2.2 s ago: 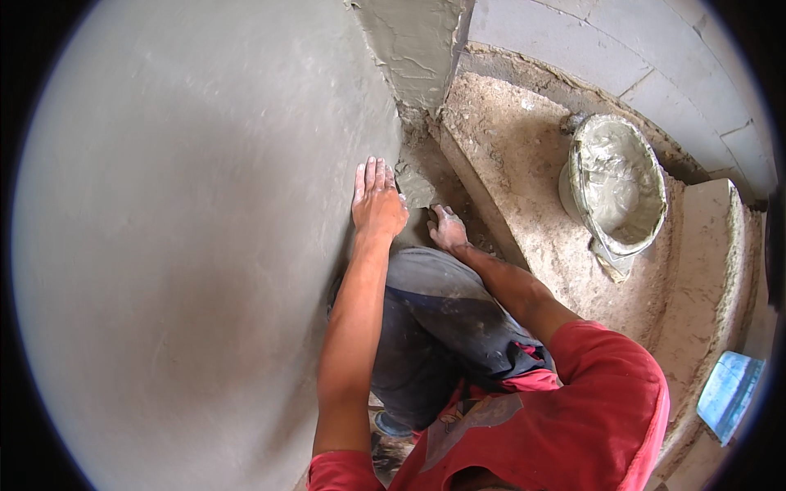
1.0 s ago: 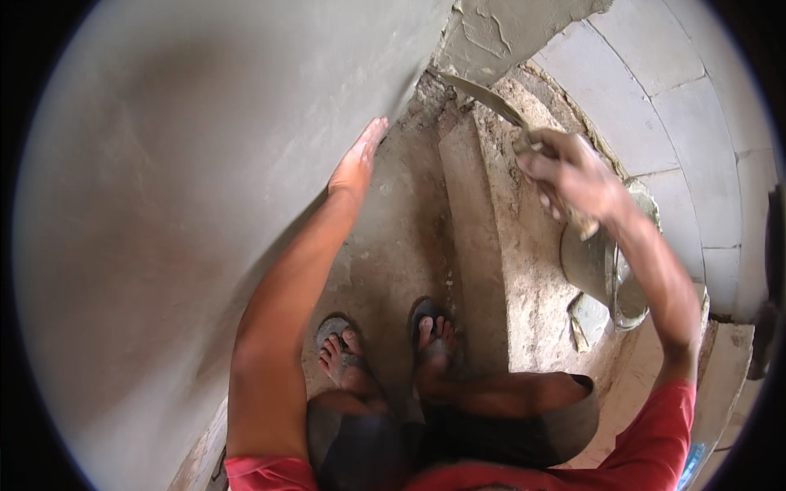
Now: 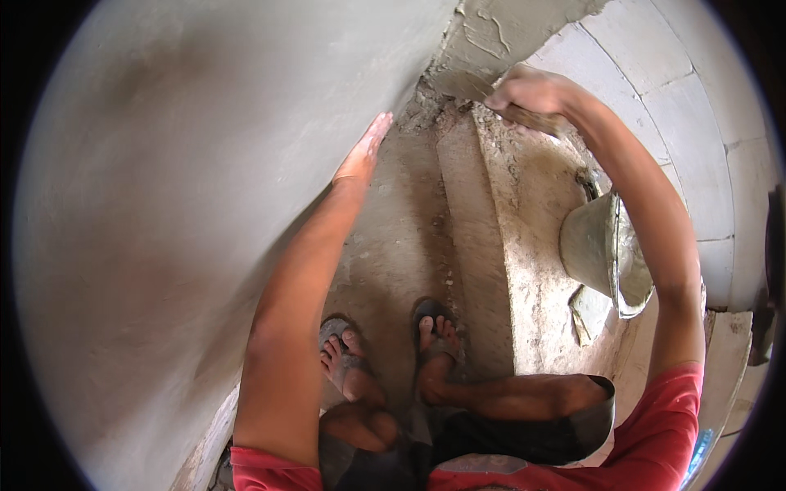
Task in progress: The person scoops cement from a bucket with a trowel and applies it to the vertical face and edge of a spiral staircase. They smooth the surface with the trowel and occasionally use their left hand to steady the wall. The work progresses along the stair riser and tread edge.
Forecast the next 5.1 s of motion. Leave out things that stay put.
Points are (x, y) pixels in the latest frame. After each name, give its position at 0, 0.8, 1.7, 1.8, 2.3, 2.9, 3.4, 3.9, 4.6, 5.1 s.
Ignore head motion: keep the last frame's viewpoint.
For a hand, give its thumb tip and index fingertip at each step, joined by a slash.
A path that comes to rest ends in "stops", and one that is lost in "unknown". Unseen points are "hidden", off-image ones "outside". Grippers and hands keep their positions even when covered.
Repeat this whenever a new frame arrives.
cement-covered trowel with wooden handle: (474, 90) (466, 93) (493, 75) (510, 64) (499, 71) (684, 200) (658, 250) (627, 254) (675, 221) (551, 104)
left hand: (358, 161)/(378, 133) (408, 132)/(397, 108) unknown
right hand: (484, 100)/(493, 110) (477, 103)/(493, 116) (509, 80)/(521, 93) (532, 70)/(543, 88) (514, 73)/(522, 86) (700, 239)/(709, 218) (683, 279)/(686, 265) (653, 281)/(654, 259) (670, 274)/(669, 259) (581, 149)/(573, 144)

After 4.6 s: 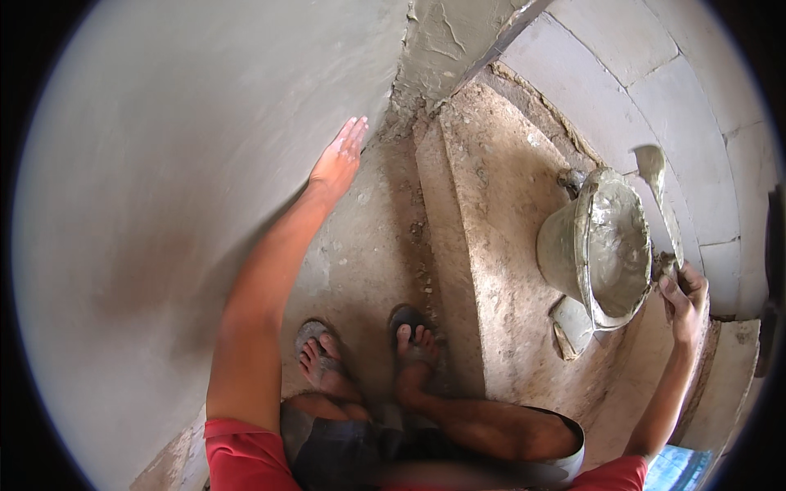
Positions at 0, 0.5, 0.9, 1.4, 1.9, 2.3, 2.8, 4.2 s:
cement-covered trowel with wooden handle: (668, 221) (514, 101) (479, 82) (448, 101) (487, 79) (550, 98) (485, 74) (673, 244)
right hand: (663, 281)/(662, 264) (548, 144)/(544, 142) (506, 101)/(511, 110) (473, 118)/(482, 122) (519, 101)/(529, 116) (587, 129)/(590, 147) (521, 97)/(536, 111) (695, 283)/(705, 264)

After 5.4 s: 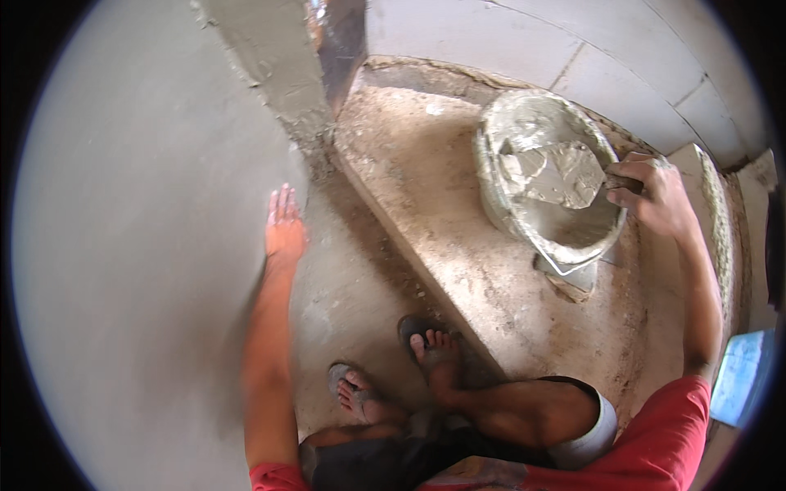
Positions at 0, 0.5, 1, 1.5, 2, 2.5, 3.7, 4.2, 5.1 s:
cement-covered trowel with wooden handle: (577, 176) (611, 138) (507, 47) (345, 97) (330, 78) (321, 127) (337, 117) (332, 39) (390, 85)
right hand: (617, 198)/(616, 171) (636, 183)/(630, 177) (568, 115)/(568, 118) (383, 111)/(403, 119) (365, 89)/(386, 108) (339, 128)/(365, 128) (361, 120)/(385, 116) (363, 43)/(404, 52) (423, 82)/(445, 78)

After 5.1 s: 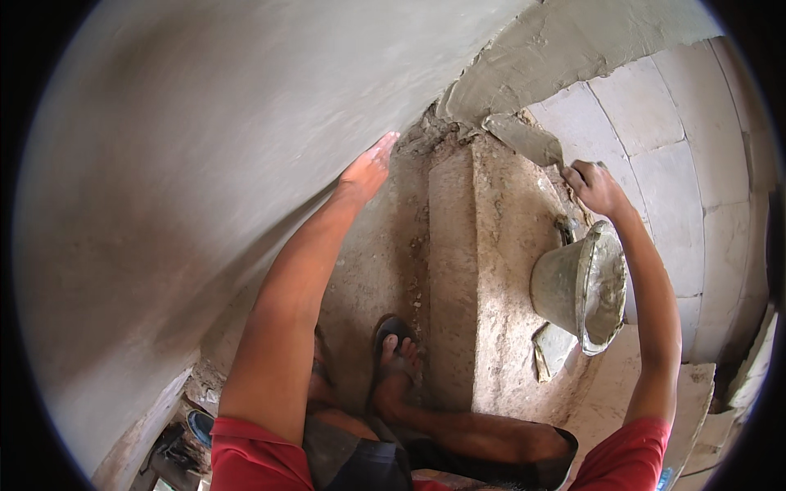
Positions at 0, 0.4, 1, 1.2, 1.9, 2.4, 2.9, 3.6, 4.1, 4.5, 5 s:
cement-covered trowel with wooden handle: (540, 147) (533, 142) (519, 140) (541, 130) (635, 294) (609, 282) (604, 291) (653, 265) (560, 154) (485, 129) (482, 129)
left hand: (372, 173)/(385, 147) (374, 174)/(387, 147) (373, 172)/(387, 147) (371, 174)/(386, 148) (360, 178)/(372, 148) (357, 176)/(367, 149) (362, 180)/(373, 151) (367, 180)/(380, 151) (373, 181)/(384, 152) stops
right hand: (566, 169)/(573, 177) (557, 167)/(567, 174) (532, 168)/(547, 170) (564, 158)/(574, 169) (660, 321)/(668, 312) (624, 302)/(633, 293) (617, 313)/(622, 304) (651, 300)/(639, 302) (577, 189)/(574, 208) (503, 147)/(510, 159) (481, 167)/(479, 185)

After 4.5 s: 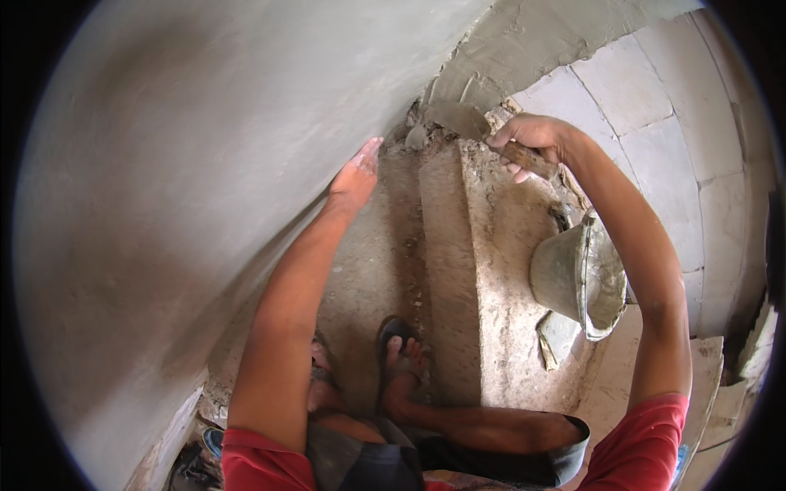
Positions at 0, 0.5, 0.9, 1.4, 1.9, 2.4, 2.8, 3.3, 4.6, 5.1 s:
cement-covered trowel with wooden handle: (469, 124) (466, 124) (396, 190) (354, 189) (385, 152) (417, 103) (415, 140) (372, 169) (402, 123) (409, 163)
left hand: (364, 185)/(374, 154) (367, 180)/(373, 154) (363, 172)/(369, 149) (371, 116)/(390, 94) (371, 102)/(399, 81) (381, 68)/(412, 46) (389, 79)/(412, 60) (391, 83)/(417, 63) (379, 84)/(417, 63) unknown
right hand: (489, 140)/(497, 151) (469, 163)/(468, 181) (376, 221)/(381, 226) (341, 201)/(334, 203) (370, 146)/(349, 151) (431, 86)/(407, 87) (381, 148)/(373, 146) (350, 172)/(346, 175) (404, 113)/(386, 118) (405, 159)/(390, 162)

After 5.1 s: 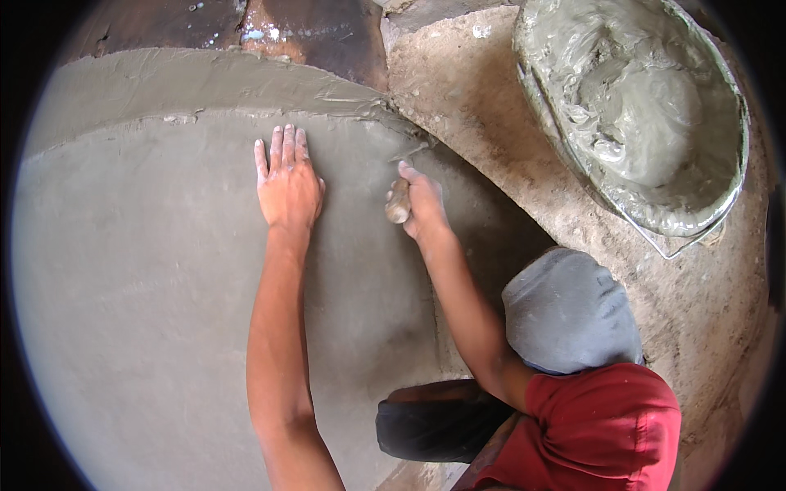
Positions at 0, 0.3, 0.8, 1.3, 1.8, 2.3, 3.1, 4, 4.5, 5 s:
cement-covered trowel with wooden handle: (409, 157) (410, 160) (400, 147) (363, 129) (405, 163) (400, 147) (400, 167) (432, 179) (435, 180) (420, 163)
right hand: (400, 162)/(398, 173) (410, 168)/(406, 177) (397, 148)/(396, 154) (359, 135)/(350, 148) (395, 167)/(392, 177) (393, 158)/(390, 167) (383, 184)/(387, 183) (428, 207)/(428, 205) (433, 206)/(437, 197) (418, 186)/(419, 189)

